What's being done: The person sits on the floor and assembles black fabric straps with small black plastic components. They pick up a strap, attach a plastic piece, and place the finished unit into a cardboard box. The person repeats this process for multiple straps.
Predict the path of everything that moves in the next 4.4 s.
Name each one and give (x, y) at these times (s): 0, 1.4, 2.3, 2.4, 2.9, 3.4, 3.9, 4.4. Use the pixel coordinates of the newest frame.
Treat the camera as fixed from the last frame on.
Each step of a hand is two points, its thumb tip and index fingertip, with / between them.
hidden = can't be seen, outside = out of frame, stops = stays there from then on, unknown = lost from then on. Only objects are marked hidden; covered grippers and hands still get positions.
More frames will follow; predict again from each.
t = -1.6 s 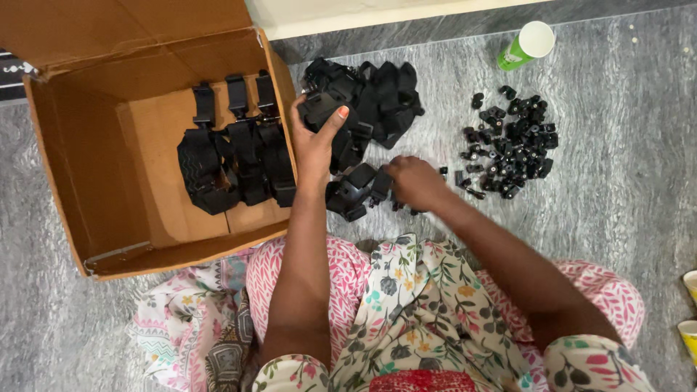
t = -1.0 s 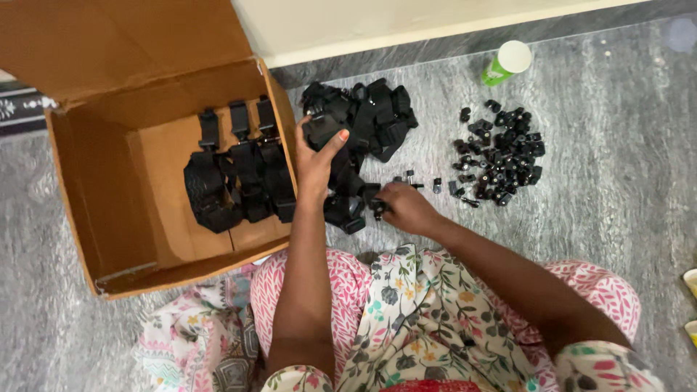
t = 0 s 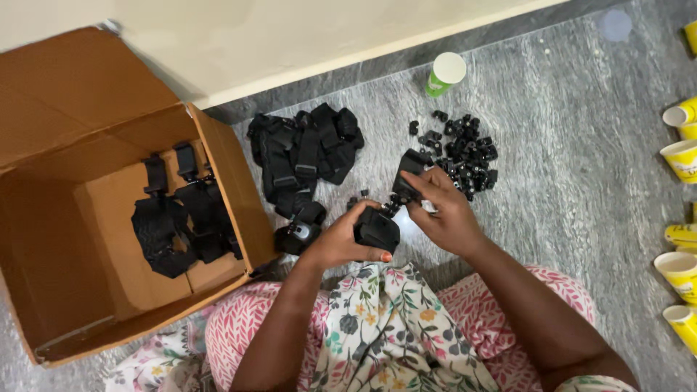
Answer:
black plastic phone clamp: (411, 174) (404, 178) (396, 186) (396, 186) (396, 180) (396, 178) (393, 177) (390, 180)
left hand: (387, 260)/(383, 213) (391, 249)/(384, 207) (390, 239)/(387, 209) (389, 237)/(387, 208) (387, 235)/(386, 206) (386, 234)/(384, 205) (391, 237)/(383, 204) (392, 246)/(380, 205)
right hand: (411, 205)/(403, 175) (402, 215)/(388, 192) (398, 192)/(393, 175) (398, 192)/(394, 176) (399, 182)/(394, 180) (400, 182)/(394, 180) (396, 186)/(386, 181) (395, 191)/(387, 184)

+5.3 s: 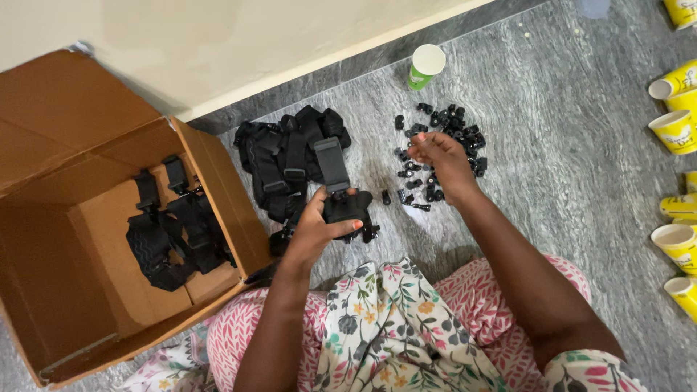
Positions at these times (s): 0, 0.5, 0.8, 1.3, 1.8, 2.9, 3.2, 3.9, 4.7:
black fabric head strap with mount: (347, 210) (347, 214) (346, 212) (349, 211) (345, 212) (341, 220) (342, 219) (336, 216) (334, 219)
black thumb screw: (420, 207) (420, 207) (420, 207) (420, 207) (420, 207) (420, 207) (420, 207) (420, 207) (409, 184)
left hand: (358, 226)/(349, 191) (346, 212)/(344, 184) (346, 210)/(344, 185) (347, 211)/(343, 187) (345, 209)/(342, 186) (343, 236)/(343, 195) (343, 233)/(345, 196) (338, 229)/(337, 194) (334, 235)/(336, 194)
right hand: (422, 137)/(412, 144) (420, 137)/(412, 144) (411, 145)/(409, 149) (410, 175)/(415, 178) (410, 185)/(412, 182) (383, 198)/(372, 182) (390, 188)/(381, 174) (427, 197)/(430, 191) (413, 189)/(417, 182)

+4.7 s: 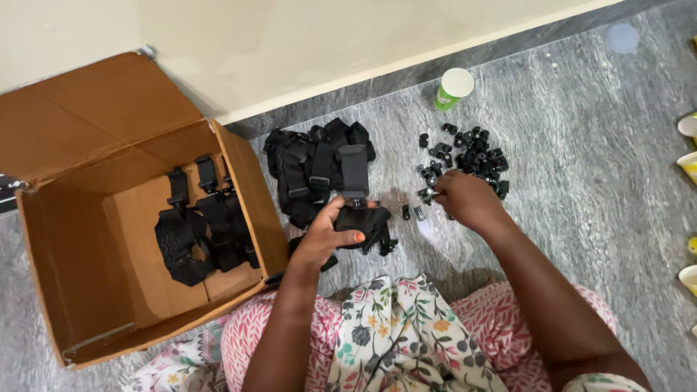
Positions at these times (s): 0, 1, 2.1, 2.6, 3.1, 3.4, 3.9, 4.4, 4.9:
black fabric head strap with mount: (362, 223) (369, 231) (369, 232) (371, 240) (370, 235) (370, 232) (367, 231) (380, 243) (365, 225)
black plastic phone clamp: (353, 170) (361, 177) (364, 187) (360, 181) (362, 182) (365, 183) (358, 180) (392, 203) (358, 175)
black thumb screw: (435, 196) (397, 206) (394, 208) (385, 213) (389, 212) (390, 210) (391, 206) (407, 226) (387, 203)
left hand: (362, 238)/(364, 200) (361, 251)/(372, 208) (376, 255)/(371, 203) (363, 249)/(371, 212) (367, 254)/(373, 214) (375, 252)/(375, 209) (372, 250)/(369, 202) (388, 265)/(381, 208) (370, 244)/(365, 198)
right hand: (438, 201)/(443, 195) (401, 216)/(404, 204) (405, 198)/(405, 204) (399, 223)/(398, 224) (401, 217)/(404, 215) (403, 206)/(402, 207) (402, 213)/(402, 211) (399, 210)/(407, 234) (403, 220)/(400, 212)

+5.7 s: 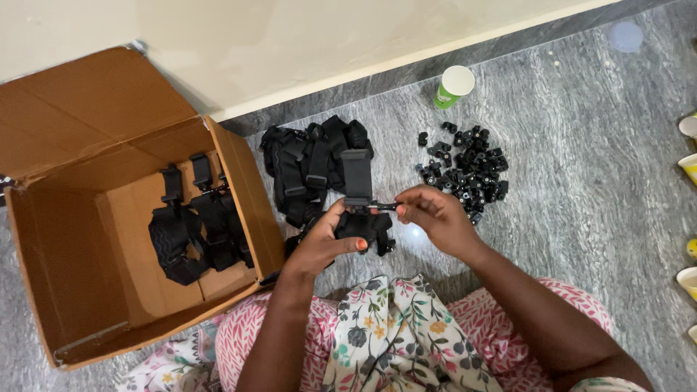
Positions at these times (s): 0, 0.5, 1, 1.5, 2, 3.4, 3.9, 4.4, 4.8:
left hand: (365, 246)/(365, 204) (369, 245)/(368, 205) (372, 246)/(367, 200) (371, 241)/(364, 201) (370, 237)/(364, 199) (367, 239)/(365, 199) (362, 236)/(362, 199) stops
right hand: (401, 211)/(396, 203) (407, 193)/(395, 189) (401, 194)/(390, 201) (398, 196)/(387, 200) (394, 211)/(392, 204) (394, 198)/(387, 196) (389, 212)/(386, 201) (396, 211)/(392, 206) (402, 190)/(394, 182)

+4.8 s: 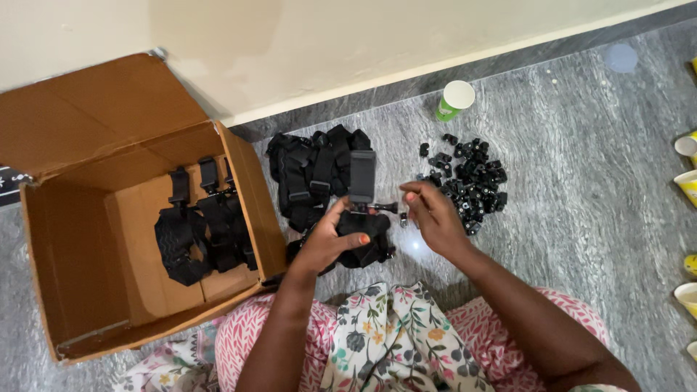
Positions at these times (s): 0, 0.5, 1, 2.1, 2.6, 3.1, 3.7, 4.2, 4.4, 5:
right hand: (407, 197)/(399, 190) (399, 203)/(388, 211) (392, 219)/(388, 206) (398, 201)/(393, 217) (396, 218)/(393, 208) (394, 222)/(392, 208) (395, 212)/(388, 209) (392, 223)/(390, 209) (397, 204)/(385, 209) (398, 206)/(388, 194)

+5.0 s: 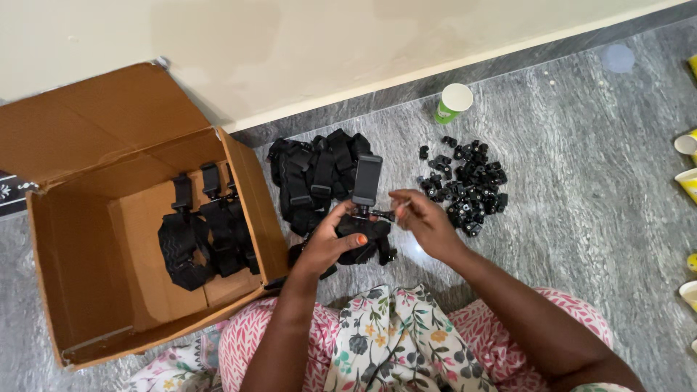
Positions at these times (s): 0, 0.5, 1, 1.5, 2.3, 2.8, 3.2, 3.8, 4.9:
left hand: (364, 238)/(366, 207) (366, 239)/(366, 206) (364, 238)/(367, 204) (364, 236)/(365, 205) (362, 235)/(366, 206) (360, 234)/(363, 205) (360, 235)/(363, 208) (361, 234)/(363, 205) (377, 247)/(372, 204)
right hand: (397, 207)/(388, 196) (398, 204)/(386, 203) (401, 206)/(392, 192) (397, 215)/(398, 186) (396, 210)/(394, 189) (394, 226)/(390, 203) (395, 218)/(390, 200) (398, 206)/(388, 198) (398, 203)/(387, 202)

